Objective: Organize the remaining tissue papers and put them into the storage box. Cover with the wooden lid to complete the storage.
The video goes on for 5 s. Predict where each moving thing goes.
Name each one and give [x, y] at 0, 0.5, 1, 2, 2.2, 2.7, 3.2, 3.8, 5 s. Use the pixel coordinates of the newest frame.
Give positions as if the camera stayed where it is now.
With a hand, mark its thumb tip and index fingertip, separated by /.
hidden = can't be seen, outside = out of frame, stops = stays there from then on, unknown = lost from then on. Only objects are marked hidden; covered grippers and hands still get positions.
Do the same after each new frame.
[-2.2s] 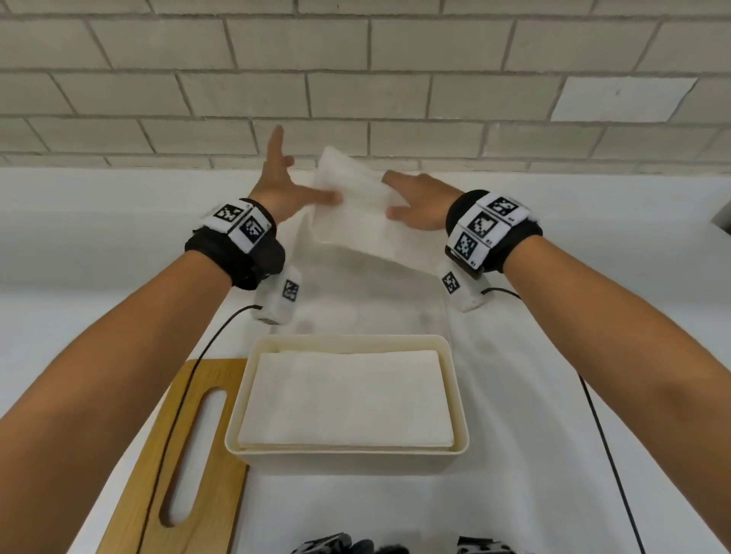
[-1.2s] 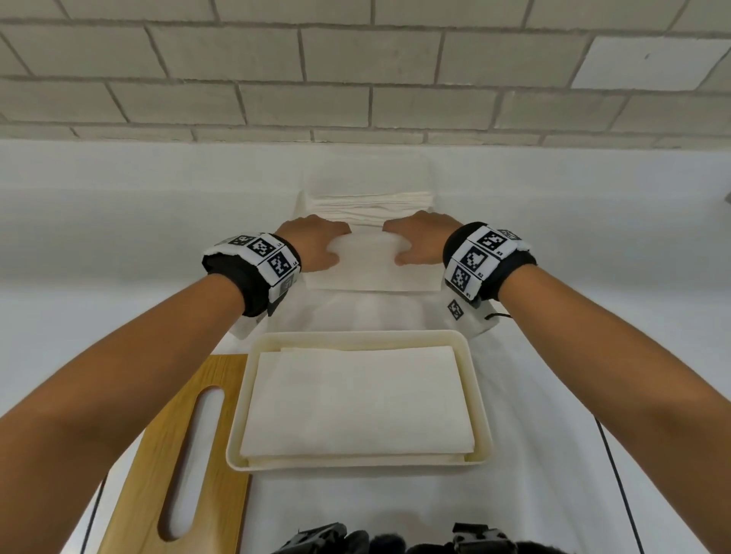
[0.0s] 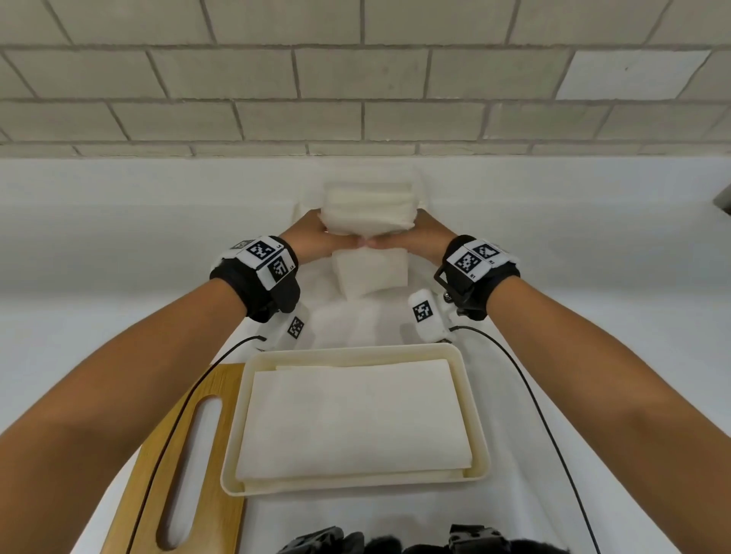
white tissue paper bunch: [369, 234] [367, 223] [347, 262] [365, 394] [366, 397] [363, 398] [366, 393] [350, 377] [350, 377]
slotted wooden lid: [187, 468] [187, 468] [187, 468] [187, 468] [187, 468] [187, 468] [187, 468] [187, 468] [210, 336]
left hand: [365, 240]/[362, 216] [353, 199]/[291, 103] [321, 257]/[314, 236] [340, 436]/[352, 359] [312, 469]/[350, 372] [316, 452]/[335, 373] [319, 448]/[339, 362] [178, 336]/[198, 314] [153, 342]/[153, 319]
right hand: [373, 246]/[376, 223] [365, 224]/[370, 202] [375, 251]/[371, 221] [402, 406]/[399, 342] [426, 459]/[409, 390] [428, 471]/[425, 410] [420, 441]/[402, 374] outside [235, 366]/[264, 306]

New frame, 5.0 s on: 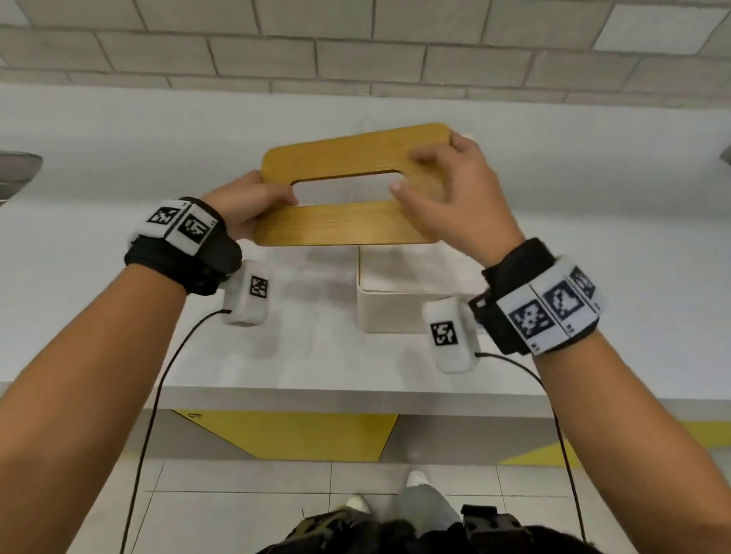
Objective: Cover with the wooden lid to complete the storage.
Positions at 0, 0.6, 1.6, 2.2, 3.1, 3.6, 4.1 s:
white tissue paper bunch: [405, 268] [405, 268] [405, 268] [405, 268] [447, 252] [461, 251] [461, 251]
slotted wooden lid: [349, 190] [451, 249] [458, 259] stops
left hand: [298, 201]/[289, 191] [381, 226]/[356, 222] [398, 230]/[394, 215] [421, 248]/[418, 246] [419, 251]/[420, 252] [441, 248]/[417, 247] [449, 258]/[421, 259]
right hand: [397, 181]/[407, 152] [498, 235]/[511, 213] [490, 245]/[484, 230] [466, 252]/[463, 250] [468, 250]/[462, 252] [462, 236]/[493, 256] [456, 248]/[454, 259]

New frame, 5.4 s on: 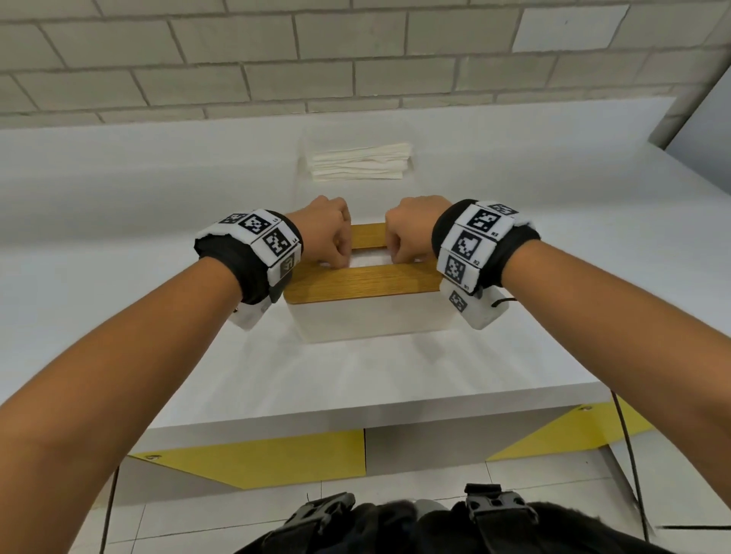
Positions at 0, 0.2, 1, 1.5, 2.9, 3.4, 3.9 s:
white tissue paper bunch: [369, 258] [372, 259] [375, 258] [374, 253] [376, 244] stops
left hand: [339, 264]/[344, 266] [349, 261]/[350, 261] [364, 246]/[361, 251] [355, 248]/[366, 244] [344, 244]/[340, 239] [336, 242]/[334, 237] [340, 240]/[338, 229]
right hand: [396, 254]/[394, 255] [387, 258]/[384, 252] [379, 256]/[382, 254] [382, 264]/[379, 252] [411, 245]/[417, 239] [406, 246]/[408, 237] [425, 252]/[414, 238]

